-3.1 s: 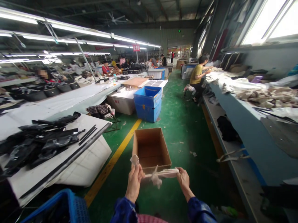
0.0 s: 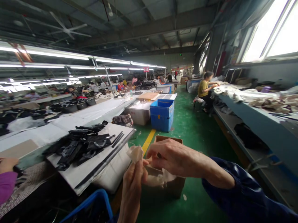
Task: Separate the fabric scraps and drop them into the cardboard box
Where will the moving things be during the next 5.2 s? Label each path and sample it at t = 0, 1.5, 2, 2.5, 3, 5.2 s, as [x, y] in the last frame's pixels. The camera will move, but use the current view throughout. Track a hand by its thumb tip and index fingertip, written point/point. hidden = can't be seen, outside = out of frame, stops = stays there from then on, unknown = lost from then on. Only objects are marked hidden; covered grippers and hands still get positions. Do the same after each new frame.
knotted beige fabric strips: [151, 177] [139, 201] [140, 198] [150, 185] [147, 181] [142, 196]
right hand: [153, 164]/[150, 163] [121, 184]/[126, 187] [132, 185]/[128, 185] [149, 165]/[144, 172] [149, 181]/[145, 178] [155, 171]/[156, 189]

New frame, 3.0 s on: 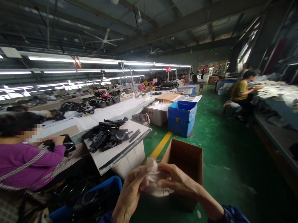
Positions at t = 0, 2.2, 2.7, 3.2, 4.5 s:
knotted beige fabric strips: [155, 179] [147, 190] [152, 187] [153, 183] [152, 183]
left hand: [147, 169]/[148, 183] [157, 190]/[155, 192] unknown
right hand: [156, 180]/[153, 176] [162, 171]/[160, 188] [166, 164]/[171, 173] [154, 169]/[153, 171] [151, 174]/[156, 184]

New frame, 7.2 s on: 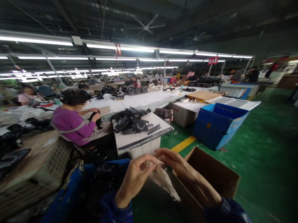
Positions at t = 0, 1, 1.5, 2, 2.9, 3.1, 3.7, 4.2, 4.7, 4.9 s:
knotted beige fabric strips: [162, 177] [201, 164] [192, 172] [189, 175] [192, 173] [187, 173] [206, 170] [198, 163] [199, 162] [198, 167]
left hand: [155, 166]/[157, 166] [182, 160]/[186, 148] [186, 170]/[187, 168] [185, 170]/[191, 172] [184, 161]/[164, 153] [177, 159]/[162, 152] [192, 162]/[198, 165] [187, 155]/[187, 157] [189, 159]/[184, 160] [193, 159]/[188, 163]
right hand: [162, 157]/[156, 155] [190, 143]/[187, 152] [176, 153]/[177, 158] [174, 154]/[176, 159] unknown

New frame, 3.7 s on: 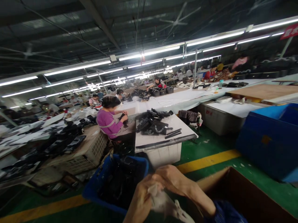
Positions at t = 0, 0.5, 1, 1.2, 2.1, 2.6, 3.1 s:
knotted beige fabric strips: [165, 203] [169, 189] [169, 188] [164, 194] [168, 201] [167, 203] [166, 197]
left hand: [156, 186]/[163, 192] [158, 175]/[161, 177] [160, 180]/[158, 180] [162, 182]/[160, 185] [162, 185]/[160, 188] [162, 193]/[165, 192] [160, 182]/[161, 179]
right hand: [154, 172]/[157, 182] [166, 166]/[172, 174] [173, 173]/[166, 172] [167, 186]/[161, 180] [167, 190]/[171, 193] [172, 195]/[173, 201] unknown

